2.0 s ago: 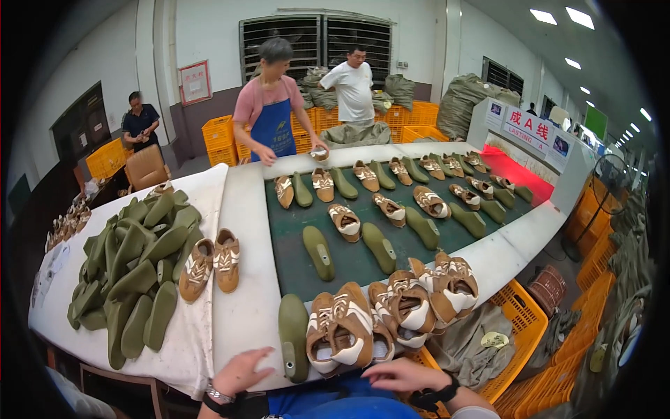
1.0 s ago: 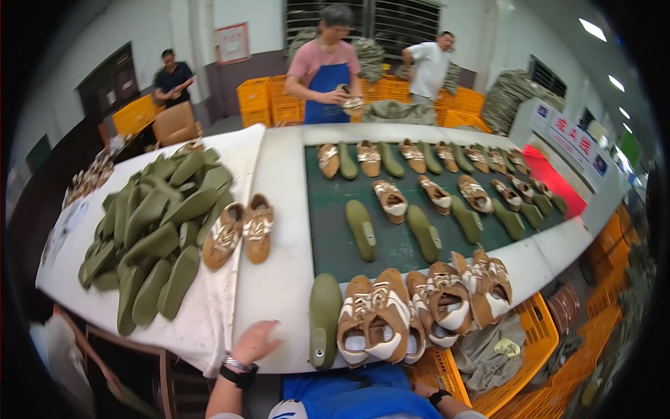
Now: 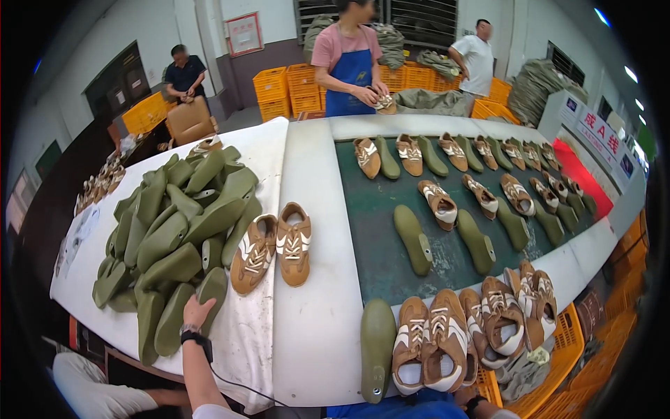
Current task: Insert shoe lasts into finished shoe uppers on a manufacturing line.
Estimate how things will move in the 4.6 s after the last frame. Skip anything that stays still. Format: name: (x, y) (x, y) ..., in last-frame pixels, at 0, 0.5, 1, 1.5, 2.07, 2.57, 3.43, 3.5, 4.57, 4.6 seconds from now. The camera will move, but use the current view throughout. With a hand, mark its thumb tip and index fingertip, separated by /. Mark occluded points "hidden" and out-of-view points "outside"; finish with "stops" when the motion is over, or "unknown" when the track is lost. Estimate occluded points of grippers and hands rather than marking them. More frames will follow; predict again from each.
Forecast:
green plastic shoe last: (210, 296) (249, 348) (270, 355) (294, 358) (302, 359) (302, 359) (302, 359) (302, 359) (296, 335) (294, 337)
brown and white sneaker upper: (293, 243) (293, 243) (293, 243) (293, 243) (298, 237) (336, 275) (447, 325) (445, 254) (403, 207) (403, 207)
left hand: (212, 303)/(196, 295) (255, 362)/(228, 328) (255, 371)/(242, 345) (282, 369)/(265, 347) (303, 275)/(285, 248) (282, 311)/(286, 297) (301, 374)/(307, 362) (299, 376)/(283, 355) (300, 369)/(287, 351) (300, 369)/(287, 350)
right hand: (442, 394)/(441, 386) (436, 400)/(435, 395) (432, 410)/(430, 408) (448, 407)/(443, 403) (453, 406)/(448, 399) (465, 380)/(469, 357) (498, 350)/(497, 325) (512, 272)/(509, 253) (457, 271)/(447, 256) (469, 285)/(458, 267)

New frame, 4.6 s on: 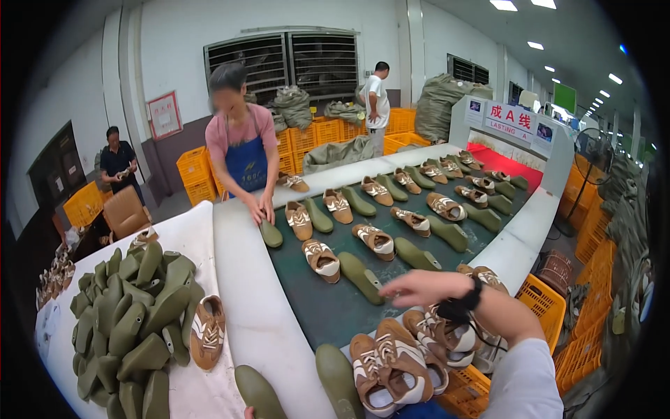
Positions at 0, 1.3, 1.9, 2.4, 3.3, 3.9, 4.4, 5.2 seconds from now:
green plastic shoe last: (259, 394) (320, 303) (325, 306) stops
brown and white sneaker upper: (403, 361) (403, 361) (403, 361) (403, 361) (372, 355) (367, 365) (371, 368) (331, 374)
left hand: outside/(260, 408) (319, 312)/(310, 301) (340, 364)/(336, 337) (360, 396)/(352, 383) (374, 376)/(358, 350) (376, 385)/(365, 365) (369, 383)/(368, 367) (330, 386)/(328, 378)
right hand: (397, 307)/(383, 295) (461, 381)/(465, 375) (460, 376)/(466, 369) (434, 383)/(424, 372) (390, 367)/(385, 349) (383, 378)/(378, 355) (381, 387)/(376, 366) outside/(361, 418)

